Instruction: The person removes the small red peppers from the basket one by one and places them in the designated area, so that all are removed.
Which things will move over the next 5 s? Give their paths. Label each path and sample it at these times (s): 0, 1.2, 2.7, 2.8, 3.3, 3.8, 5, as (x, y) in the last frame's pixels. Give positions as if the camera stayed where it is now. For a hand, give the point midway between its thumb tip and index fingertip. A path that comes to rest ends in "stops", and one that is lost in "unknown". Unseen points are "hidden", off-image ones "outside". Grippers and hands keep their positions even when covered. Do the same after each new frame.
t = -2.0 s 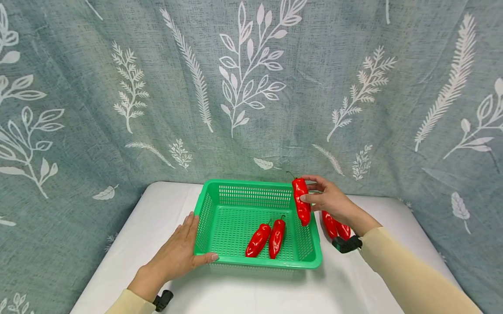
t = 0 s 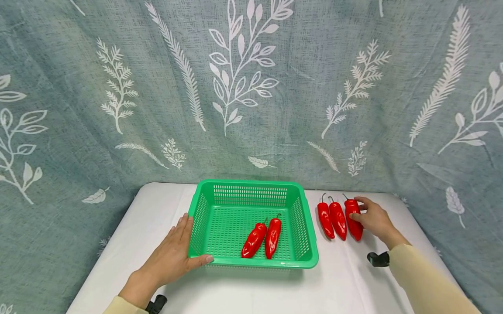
right hand: (356, 206) (355, 208) (356, 207) (355, 206) (338, 193) (291, 194) (246, 212)

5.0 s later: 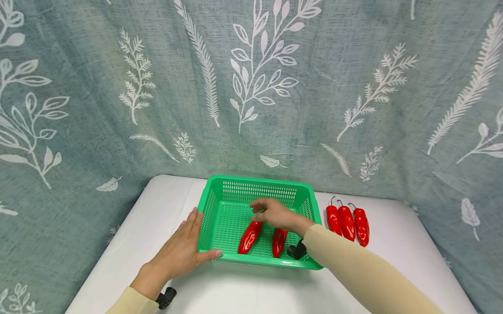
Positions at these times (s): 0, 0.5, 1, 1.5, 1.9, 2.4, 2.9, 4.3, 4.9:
red pepper: (250, 236) (251, 236) (235, 232) (227, 234) (227, 228) (232, 218) (243, 210) (283, 200) (299, 199)
right hand: (256, 210) (265, 220) (240, 221) (227, 224) (229, 218) (234, 206) (246, 197) (284, 187) (300, 186)

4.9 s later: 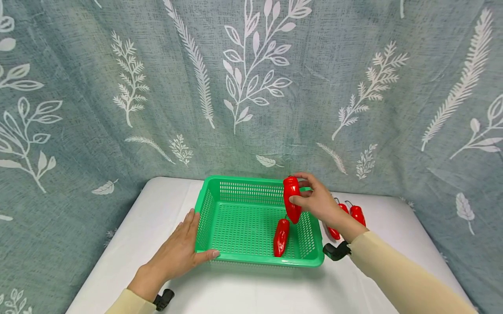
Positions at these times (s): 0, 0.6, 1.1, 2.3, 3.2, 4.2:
red pepper: (292, 199) (312, 198) (330, 199) (372, 213) (375, 224) (371, 223)
right hand: (296, 185) (314, 183) (332, 185) (372, 199) (377, 211) (380, 213)

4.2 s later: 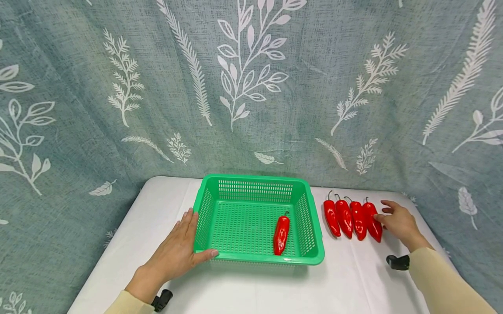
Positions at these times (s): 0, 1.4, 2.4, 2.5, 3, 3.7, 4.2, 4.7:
red pepper: (281, 235) (281, 235) (273, 235) (270, 235) (267, 238) (253, 227) (252, 219) (262, 214)
right hand: (381, 208) (290, 196) (273, 211) (269, 213) (263, 223) (252, 215) (252, 205) (263, 199)

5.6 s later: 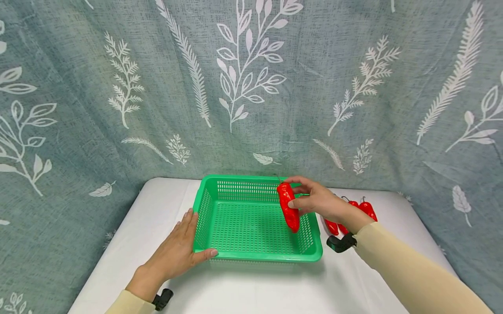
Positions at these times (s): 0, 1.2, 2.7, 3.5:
red pepper: (288, 207) (358, 213) (384, 220) (377, 222)
right hand: (290, 192) (358, 197) (387, 207) (380, 209)

